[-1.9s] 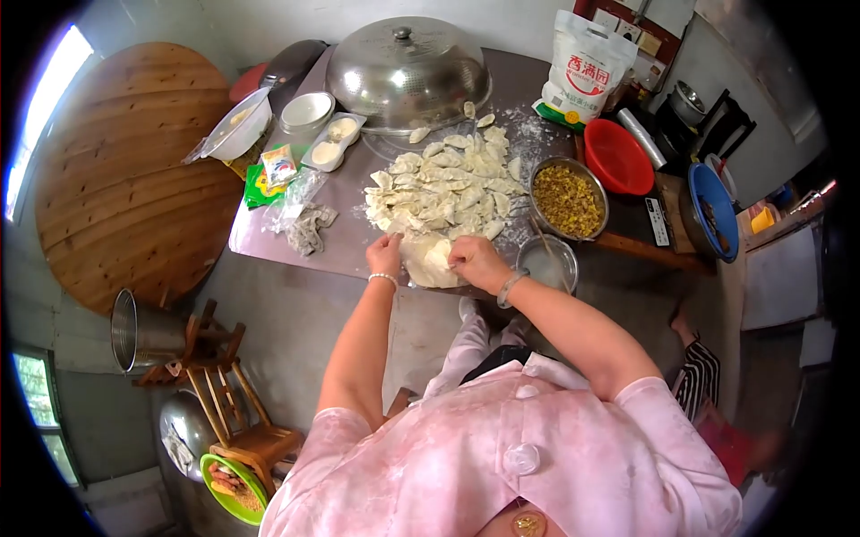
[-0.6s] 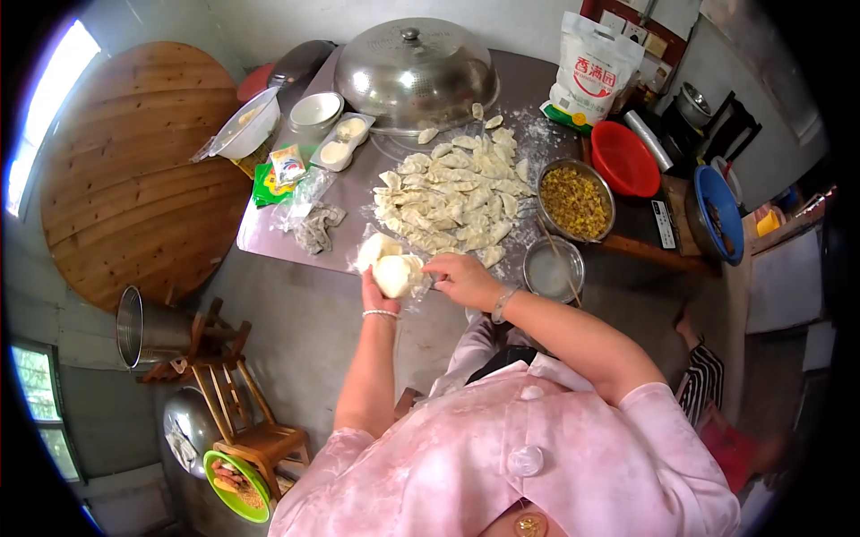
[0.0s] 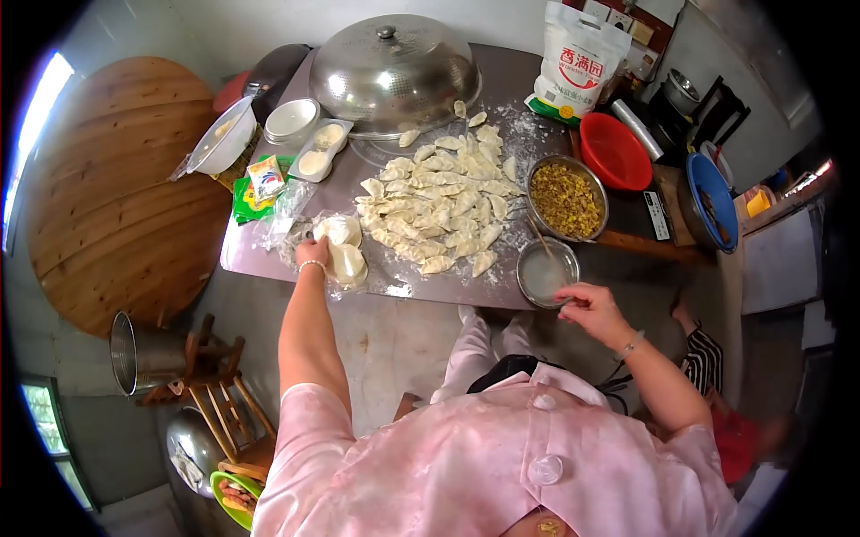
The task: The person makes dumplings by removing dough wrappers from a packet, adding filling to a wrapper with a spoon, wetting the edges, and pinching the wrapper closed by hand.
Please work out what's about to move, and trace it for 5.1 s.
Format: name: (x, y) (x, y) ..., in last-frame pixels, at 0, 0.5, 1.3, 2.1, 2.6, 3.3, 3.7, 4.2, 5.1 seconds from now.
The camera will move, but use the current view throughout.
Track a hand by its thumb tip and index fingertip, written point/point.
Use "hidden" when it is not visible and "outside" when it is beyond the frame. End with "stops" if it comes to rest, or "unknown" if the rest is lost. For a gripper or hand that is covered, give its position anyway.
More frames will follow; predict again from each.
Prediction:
grey cloth rag: (292, 239) (292, 239) (292, 239) (299, 243) (298, 240) (281, 192) (594, 273) (689, 318) (707, 341)
left hand: (328, 239)/(317, 243) (364, 267)/(350, 254) (362, 260)/(359, 257) (316, 269)/(307, 255) (314, 254)/(309, 255) (270, 169)/(267, 162) (561, 271)/(575, 246) (643, 358)/(660, 343) (669, 355)/(702, 293)
right hand: (565, 308)/(557, 297) (616, 295)/(616, 301) (613, 309)/(611, 312) (619, 306)/(617, 309) (626, 312)/(624, 314) (614, 291)/(610, 293) (536, 283)/(526, 270) (622, 286)/(625, 260) (649, 306)/(651, 266)

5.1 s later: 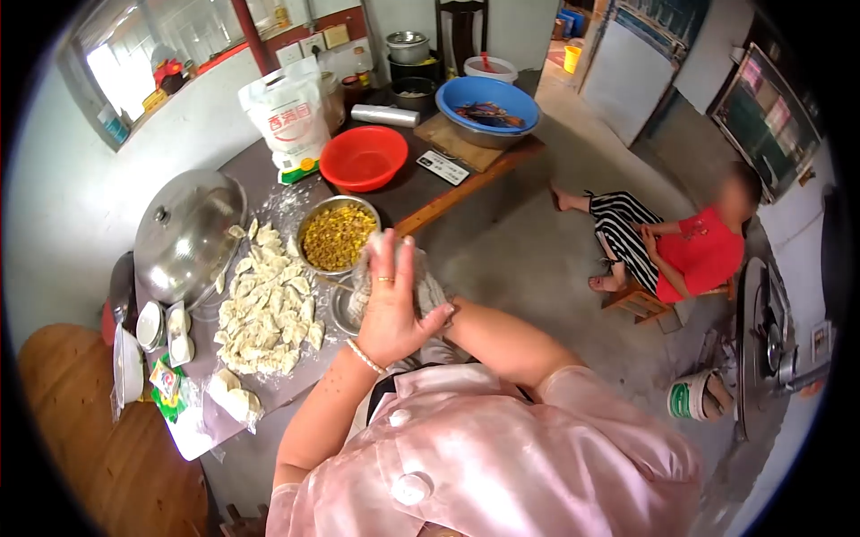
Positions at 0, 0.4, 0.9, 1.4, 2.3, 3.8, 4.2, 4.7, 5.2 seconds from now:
grey cloth rag: (419, 285) (409, 283) (412, 276) (403, 305) (398, 271) (317, 334) (329, 356) (192, 411) (192, 411)
left hand: (442, 307)/(407, 239) (382, 284)/(382, 247) (392, 293)/(388, 268) (366, 260)/(366, 222) (429, 290)/(373, 229) (282, 305)/(302, 305) (312, 331)/(316, 320) (182, 405)/(183, 401) (234, 414)/(222, 421)
right hand: (379, 291)/(366, 256) (369, 280)/(370, 240) (378, 268)/(370, 237) (357, 285)/(352, 251) (364, 259)/(353, 251) (296, 330)/(284, 318) (323, 341)/(324, 335) (389, 289)/(391, 286) (438, 276)/(438, 278)

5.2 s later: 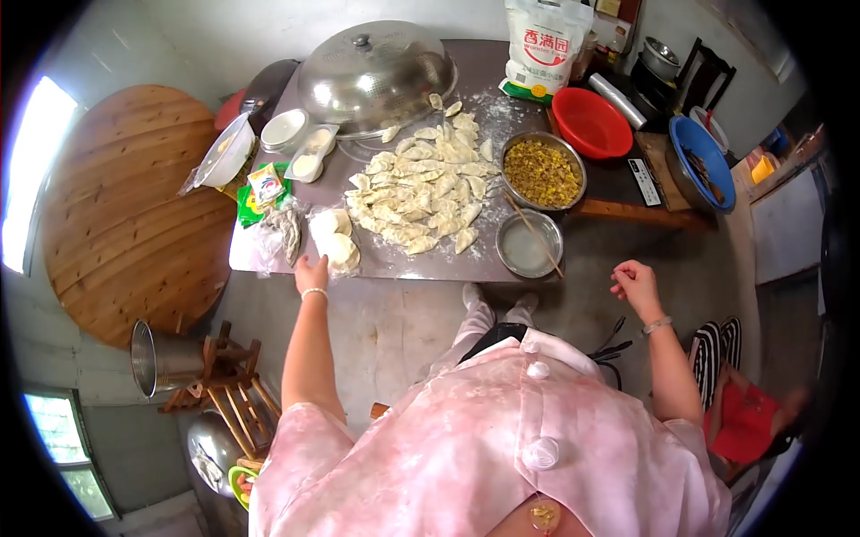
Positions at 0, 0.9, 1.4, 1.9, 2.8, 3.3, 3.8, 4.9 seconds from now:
plastic packet of dough wrappers: (335, 240) (354, 251) (358, 253) (366, 261) (367, 262) (363, 259) (364, 260) (357, 244)
left hand: (325, 258)/(304, 256) (365, 286)/(361, 277) (356, 276)/(348, 262) (365, 252)/(371, 242) (369, 254)/(368, 252) (364, 263)/(362, 256) (372, 256)/(370, 251) (384, 258)/(375, 249)

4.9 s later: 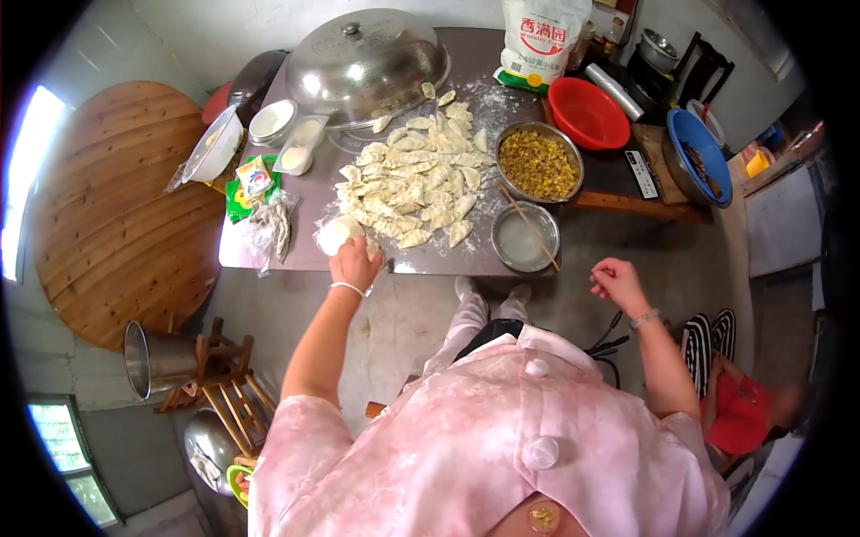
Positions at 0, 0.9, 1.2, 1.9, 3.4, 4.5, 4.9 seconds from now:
left hand: (376, 253)/(367, 244) (355, 257)/(340, 258) (347, 248)/(335, 253) (330, 246)/(332, 249) (338, 258)/(322, 244) (329, 267)/(327, 263) (333, 264)/(318, 246)
right hand: (595, 272)/(593, 274) (505, 262)/(504, 264) (508, 270)/(506, 271) (481, 264)/(480, 265) (458, 274)/(458, 276) unknown

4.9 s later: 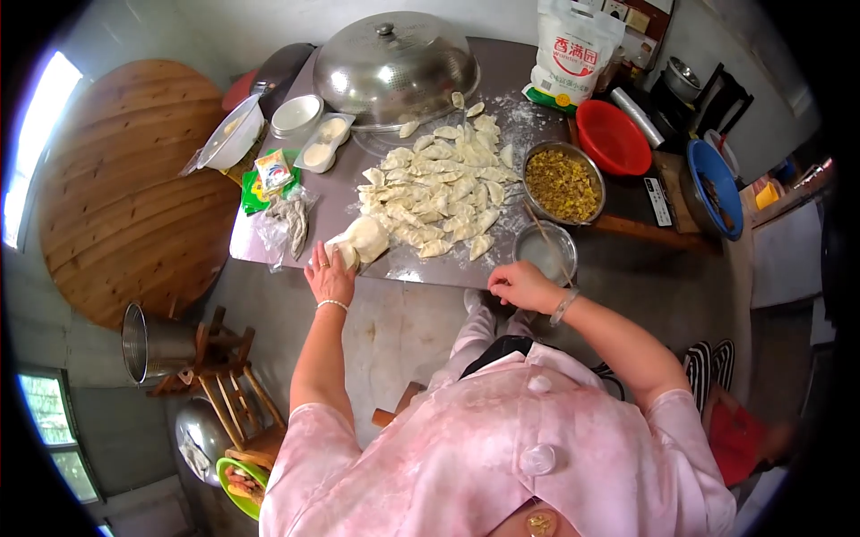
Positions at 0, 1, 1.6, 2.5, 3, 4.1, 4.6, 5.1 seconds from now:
single round dough wrapper: hidden hidden (487, 283) (567, 280) (513, 280) (499, 291) (522, 270) (557, 270)
flat wooden stick: (550, 243) (550, 243) (550, 243) (550, 243) (563, 242) (562, 263) (580, 269) (581, 276)
left hand: (351, 268)/(337, 248) (355, 270)/(352, 255) (469, 268)/(486, 260) (530, 259)/(530, 260) (504, 255)/(524, 251) (491, 269)/(505, 265) (510, 254)/(527, 249) (546, 252)/(566, 245)
right hand: (493, 288)/(492, 289) (495, 288)/(495, 289) (504, 268)/(499, 268) (571, 262)/(568, 263) (584, 252)/(576, 251) (589, 290)/(577, 280) (608, 294)/(597, 282) (614, 312)/(605, 294)

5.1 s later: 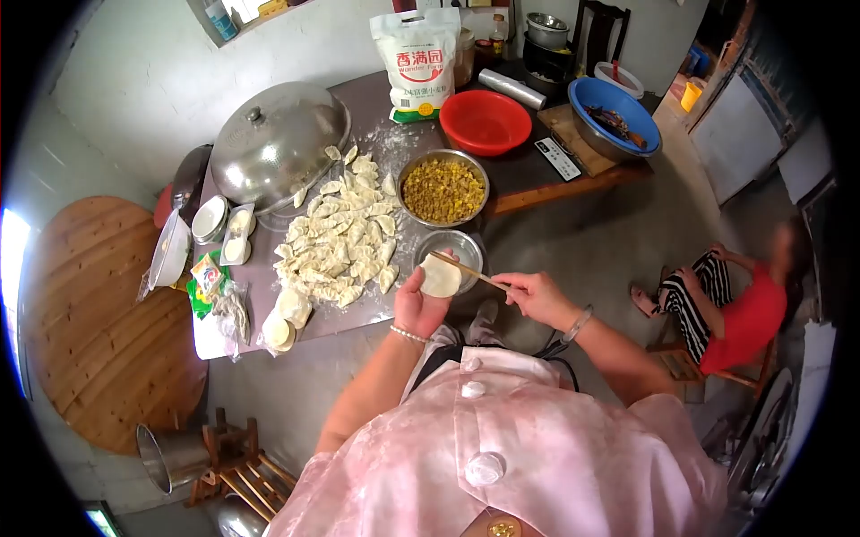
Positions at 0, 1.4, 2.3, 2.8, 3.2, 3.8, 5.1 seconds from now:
single round dough wrapper: (438, 277) (421, 268) (400, 276) (402, 269) (407, 269) (408, 269) (386, 280)
flat wooden stick: (470, 271) (441, 286) (469, 259) (463, 279) (453, 282) (443, 269) (440, 248)
left hand: (418, 266)/(440, 250) (370, 259)/(409, 238) (358, 267)/(390, 249) (356, 260)/(392, 240) (355, 258)/(399, 237) (353, 256)/(400, 233) (336, 266)/(378, 242)
right hand: (512, 292)/(495, 279) (492, 312)/(473, 302) (488, 267)/(482, 264) (498, 299)/(483, 286) (492, 301)/(474, 288) (485, 288)/(469, 279) (452, 263)/(440, 260)

